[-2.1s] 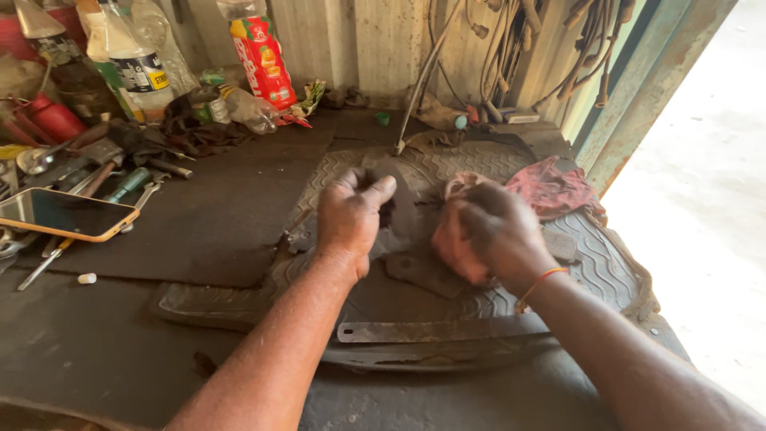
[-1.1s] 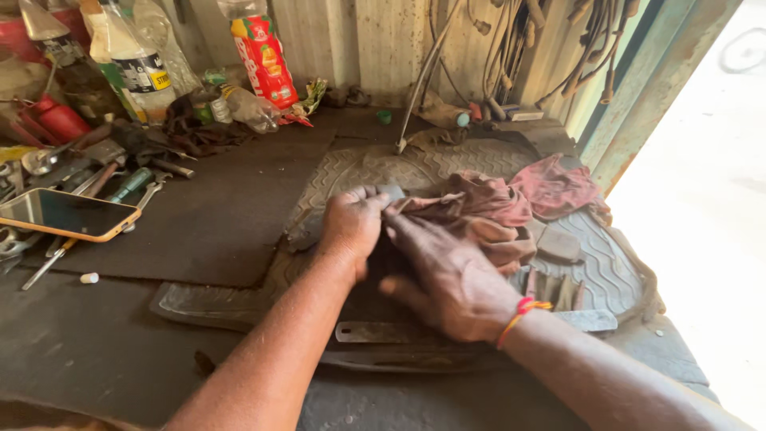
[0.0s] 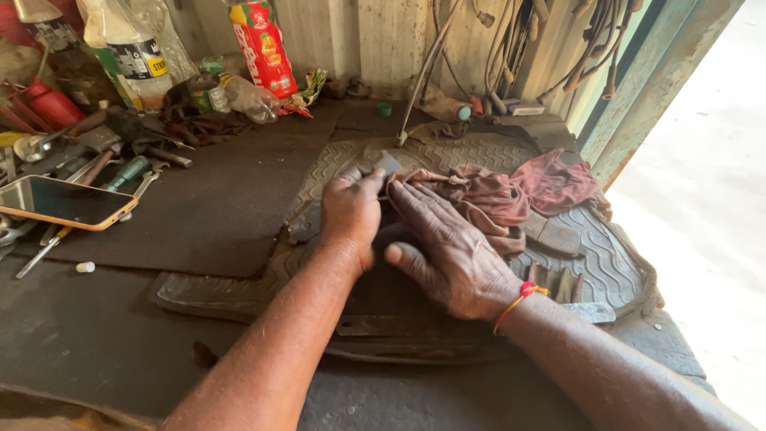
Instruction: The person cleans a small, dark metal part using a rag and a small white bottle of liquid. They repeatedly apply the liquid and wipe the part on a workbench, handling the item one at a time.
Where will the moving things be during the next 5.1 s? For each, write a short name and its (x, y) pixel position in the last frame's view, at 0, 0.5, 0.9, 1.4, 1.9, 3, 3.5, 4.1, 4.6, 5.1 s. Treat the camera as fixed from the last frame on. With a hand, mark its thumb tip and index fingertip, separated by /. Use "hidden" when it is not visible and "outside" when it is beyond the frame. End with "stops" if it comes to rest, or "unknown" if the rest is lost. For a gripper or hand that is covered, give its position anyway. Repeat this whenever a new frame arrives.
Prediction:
thin dark metal brake pad shim: (387, 174) (373, 183) (410, 176) (420, 185) (426, 185) (408, 176) (412, 176) (393, 192) (397, 179) (396, 213)
stained pinkish-red rag: (485, 204) (490, 199) (486, 199) (474, 213) (473, 217) (486, 203) (482, 199) (499, 193) (497, 192) (478, 211)
left hand: (381, 170)/(392, 169) (353, 164)/(361, 168) (396, 169)/(405, 168) (416, 180)/(419, 181) (425, 185)/(425, 196) (393, 163)/(390, 175) (409, 171)/(407, 175) (382, 159)/(385, 169) (387, 159)/(406, 156) (393, 180)/(413, 192)
right hand: (389, 261)/(398, 185) (436, 214)/(438, 210) (430, 216)/(439, 199) (445, 196)/(442, 205) (440, 203)/(438, 200) (477, 163)/(436, 187) (421, 207)/(428, 212) (423, 221)/(422, 202) (419, 231)/(417, 214) (462, 187)/(455, 184)

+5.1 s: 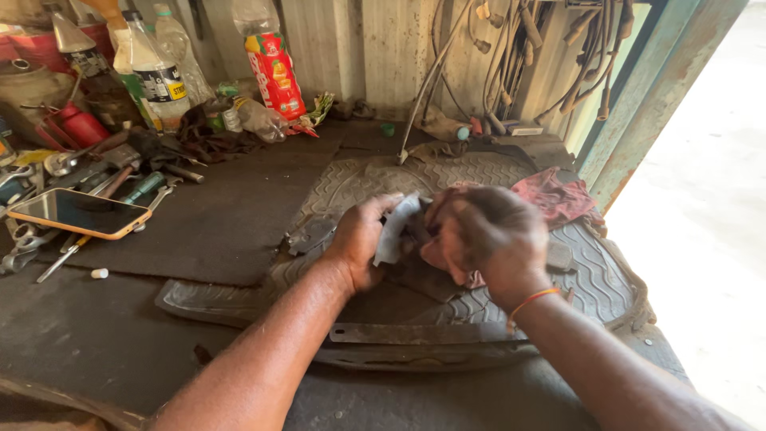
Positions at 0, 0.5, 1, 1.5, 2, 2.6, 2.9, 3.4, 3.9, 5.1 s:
thin dark metal brake pad shim: (396, 229) (388, 238) (398, 234) (389, 239) (376, 214) (397, 210) (404, 205) (411, 212) (427, 199) (408, 226)
stained pinkish-red rag: (473, 227) (497, 210) (502, 209) (508, 213) (463, 237) (491, 223) (496, 211) (506, 218) (512, 211) (478, 230)
left hand: (394, 197)/(413, 209) (390, 176)/(420, 200) (394, 178)/(421, 202) (383, 168)/(414, 192) (371, 168)/(402, 189) (371, 164)/(413, 178) (367, 164)/(421, 171) (364, 166)/(431, 182) (414, 182)/(451, 191) (400, 205)/(381, 172)
right hand: (457, 204)/(452, 202) (392, 258)/(403, 201) (403, 240)/(414, 188) (401, 255)/(406, 203) (458, 204)/(463, 196) (398, 269)/(392, 251) (404, 252)/(397, 244) (399, 263)/(394, 249) (430, 216)/(432, 214) (482, 189)/(473, 185)

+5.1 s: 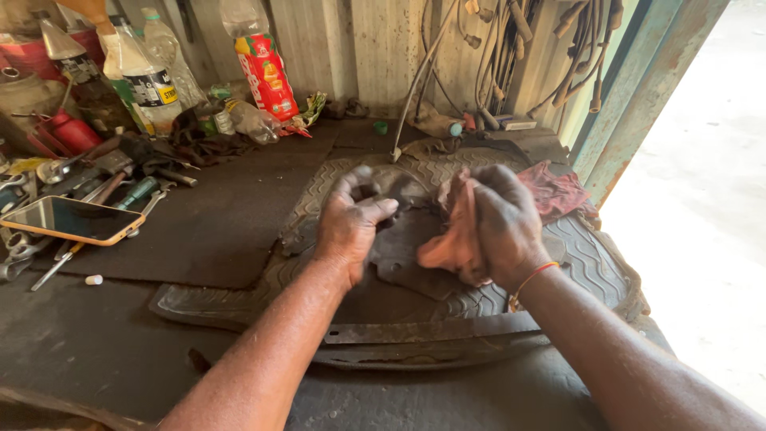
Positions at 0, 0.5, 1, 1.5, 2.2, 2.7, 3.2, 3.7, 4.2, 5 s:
thin dark metal brake pad shim: (400, 225) (412, 228) (412, 234) (381, 215) (391, 222) (419, 201) (332, 182) (346, 194) (400, 236) (421, 240)
stained pinkish-red rag: (469, 227) (492, 224) (467, 246) (467, 246) (464, 230) (475, 238) (482, 247) (479, 185) (453, 173) (453, 173)
left hand: (391, 204)/(372, 172) (402, 212)/(405, 203) (414, 218)/(416, 212) (382, 206)/(369, 171) (401, 209)/(395, 213) (428, 210)/(431, 206) (339, 182)/(345, 183) (352, 194)/(357, 195) (403, 241)/(402, 235) (408, 246)/(416, 232)
right hand: (472, 186)/(463, 183) (507, 169)/(504, 162) (428, 226)/(431, 215) (454, 209)/(453, 208) (415, 232)/(414, 218) (434, 217)/(442, 195) (486, 227)/(496, 198) (498, 162)/(493, 150) (434, 324)/(435, 307) (518, 310)/(518, 306)

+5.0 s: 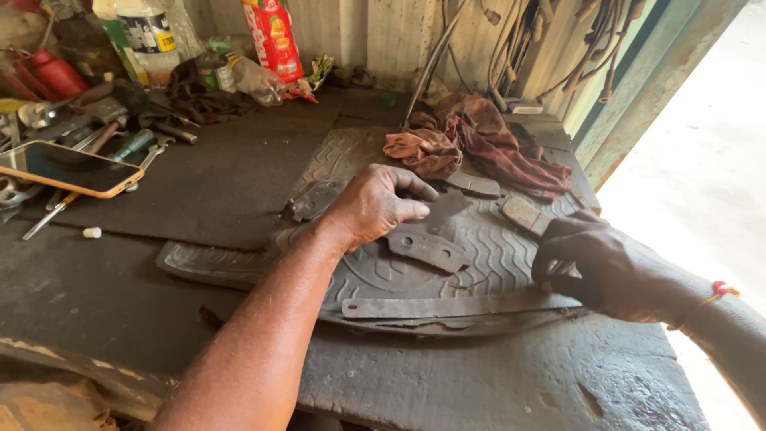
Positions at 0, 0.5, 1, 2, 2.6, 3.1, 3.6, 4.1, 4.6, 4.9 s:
thin dark metal brake pad shim: (438, 208) (427, 232) (440, 233) (435, 245) (425, 239) (422, 239) (407, 241) stops
small folded piece of sandpaper: (560, 271) (458, 232) (476, 260) (441, 256) (453, 243) (457, 241) (412, 253) (402, 251) (426, 252) (419, 249)
left hand: (425, 214)/(433, 200) (413, 240)/(434, 219) (420, 243)/(429, 226) (424, 249)/(430, 236) (406, 256)/(419, 230) (399, 256)/(412, 229) (396, 260)/(416, 231) (389, 254)/(413, 226) stops
right hand: (531, 283)/(530, 279) (464, 223)/(449, 214) (479, 269)/(467, 251) (471, 253)/(437, 251) (470, 246)/(451, 238) (475, 244)/(454, 237) (440, 277)/(403, 243) (433, 281)/(400, 246) (443, 256)/(422, 241) (444, 274)/(414, 242)

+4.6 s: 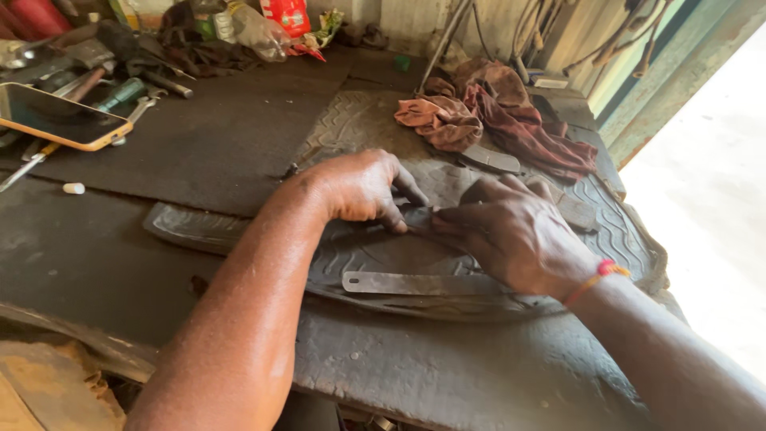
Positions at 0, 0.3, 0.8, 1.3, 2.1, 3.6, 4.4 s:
thin dark metal brake pad shim: (418, 219) (416, 215) (422, 220) (426, 221) (443, 223) (432, 226) (436, 223)
small folded piece of sandpaper: (440, 230) (432, 226) (448, 228) (457, 233) (487, 218) (452, 243) (458, 239)
left hand: (399, 234)/(426, 202) (401, 231)/(421, 205) (397, 233)/(419, 202) (401, 233)/(420, 202) (413, 237)/(425, 198) (415, 232)/(430, 207) (415, 231)/(430, 206)
right hand: (457, 236)/(434, 218) (456, 254)/(426, 219) (463, 246)/(438, 226) (468, 254)/(446, 225) (508, 222)/(491, 211) (467, 249)/(450, 246) (477, 250)/(455, 241)

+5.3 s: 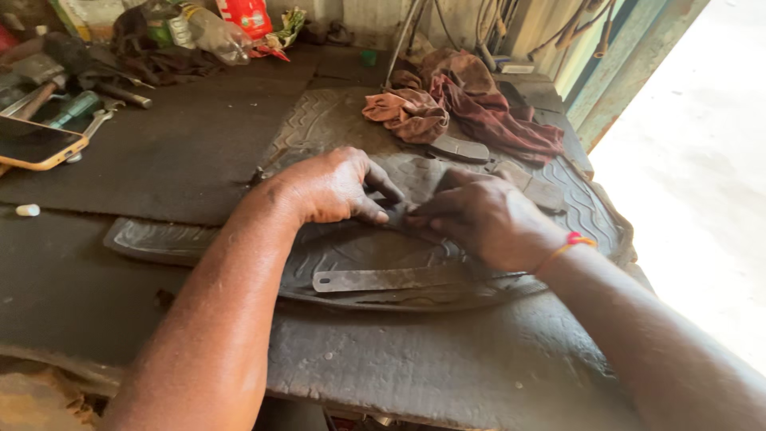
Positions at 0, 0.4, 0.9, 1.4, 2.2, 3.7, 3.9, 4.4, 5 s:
thin dark metal brake pad shim: (397, 214) (407, 215) (405, 212) (412, 216) (398, 184) (387, 216) (404, 218) (397, 219) (385, 212)
small folded piece of sandpaper: (419, 225) (434, 220) (429, 219) (485, 167) (463, 161) (405, 222) (432, 236) (417, 231) (398, 219)
left hand: (385, 225)/(400, 200) (386, 224)/(399, 198) (382, 222)/(397, 197) (383, 220)/(399, 195) (412, 136)/(410, 117) (380, 213)/(377, 198) stops
right hand: (435, 225)/(413, 216) (450, 222)/(429, 215) (453, 215)/(430, 208) (495, 172)/(487, 161) (484, 174)/(481, 169) (421, 227)/(400, 222) (447, 243)/(420, 232) (436, 233)/(411, 229) (422, 223)/(395, 215)

